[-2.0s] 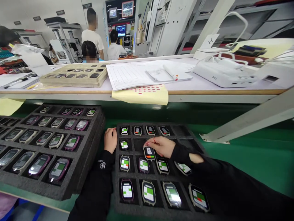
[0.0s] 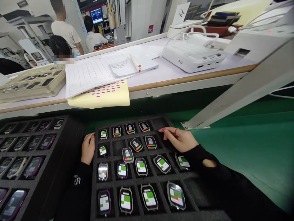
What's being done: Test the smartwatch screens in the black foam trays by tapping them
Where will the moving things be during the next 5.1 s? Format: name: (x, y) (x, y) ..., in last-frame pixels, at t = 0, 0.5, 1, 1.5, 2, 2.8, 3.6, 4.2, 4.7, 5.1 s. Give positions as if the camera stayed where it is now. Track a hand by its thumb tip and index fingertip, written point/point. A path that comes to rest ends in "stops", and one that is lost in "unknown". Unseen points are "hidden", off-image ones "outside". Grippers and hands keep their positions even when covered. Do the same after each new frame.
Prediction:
left hand: (93, 135)/(97, 133) (93, 136)/(97, 134) (93, 135)/(97, 133) (93, 135)/(97, 133) (93, 135)/(97, 133) (95, 135)/(97, 130) (115, 141)/(118, 131) (110, 139)/(113, 129) (105, 136)/(108, 128) (98, 134)/(101, 128)
right hand: (164, 130)/(159, 132) (164, 130)/(159, 132) (164, 130)/(160, 134) (164, 131)/(161, 136) (164, 131)/(160, 134) (164, 131)/(158, 131) (155, 133)/(148, 124) (159, 131)/(150, 125) (152, 140)/(150, 123) (152, 138)/(150, 124)

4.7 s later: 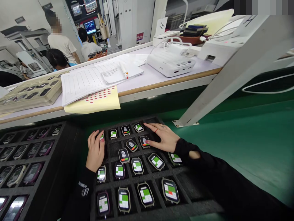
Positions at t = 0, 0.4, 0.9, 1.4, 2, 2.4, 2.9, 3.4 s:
left hand: (102, 140)/(104, 132) (95, 138)/(99, 132) (87, 137)/(92, 134) stops
right hand: (147, 140)/(143, 124) (146, 138)/(143, 125) (152, 147)/(142, 138) (142, 160)/(135, 141) (154, 138)/(147, 128) (153, 136)/(149, 126) (152, 137)/(148, 128) (152, 137)/(148, 129)

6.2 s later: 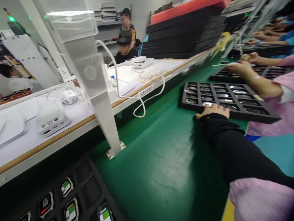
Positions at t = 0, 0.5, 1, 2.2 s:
black foam watch tray with yellow label: (224, 100) (214, 111) (194, 150) (161, 182)
right hand: (195, 109)/(206, 107) (185, 121)/(193, 118) (167, 167)/(166, 160) (134, 204)/(135, 188)

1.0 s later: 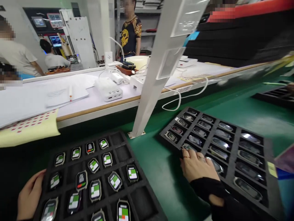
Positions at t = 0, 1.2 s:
black foam watch tray with yellow label: (218, 147) (179, 161)
right hand: (183, 155)/(183, 151) (147, 171)/(149, 162)

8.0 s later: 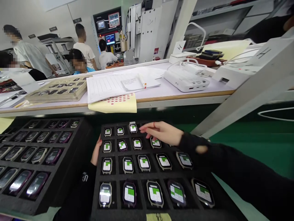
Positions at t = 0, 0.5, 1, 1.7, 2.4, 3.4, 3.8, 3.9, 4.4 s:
right hand: (141, 131)/(140, 131) (135, 124)/(133, 125) (136, 123)/(133, 125) (137, 129)/(130, 130) (132, 128)/(125, 128) (129, 132)/(119, 127) (127, 134)/(118, 128) (128, 133)/(119, 127) (133, 131)/(123, 127)

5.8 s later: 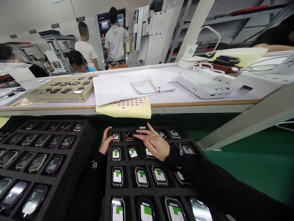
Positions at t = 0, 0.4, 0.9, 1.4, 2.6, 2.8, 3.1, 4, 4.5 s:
right hand: (143, 139)/(132, 136) (144, 139)/(133, 136) (143, 140)/(133, 137) (145, 137)/(135, 134) (150, 133)/(141, 133) stops

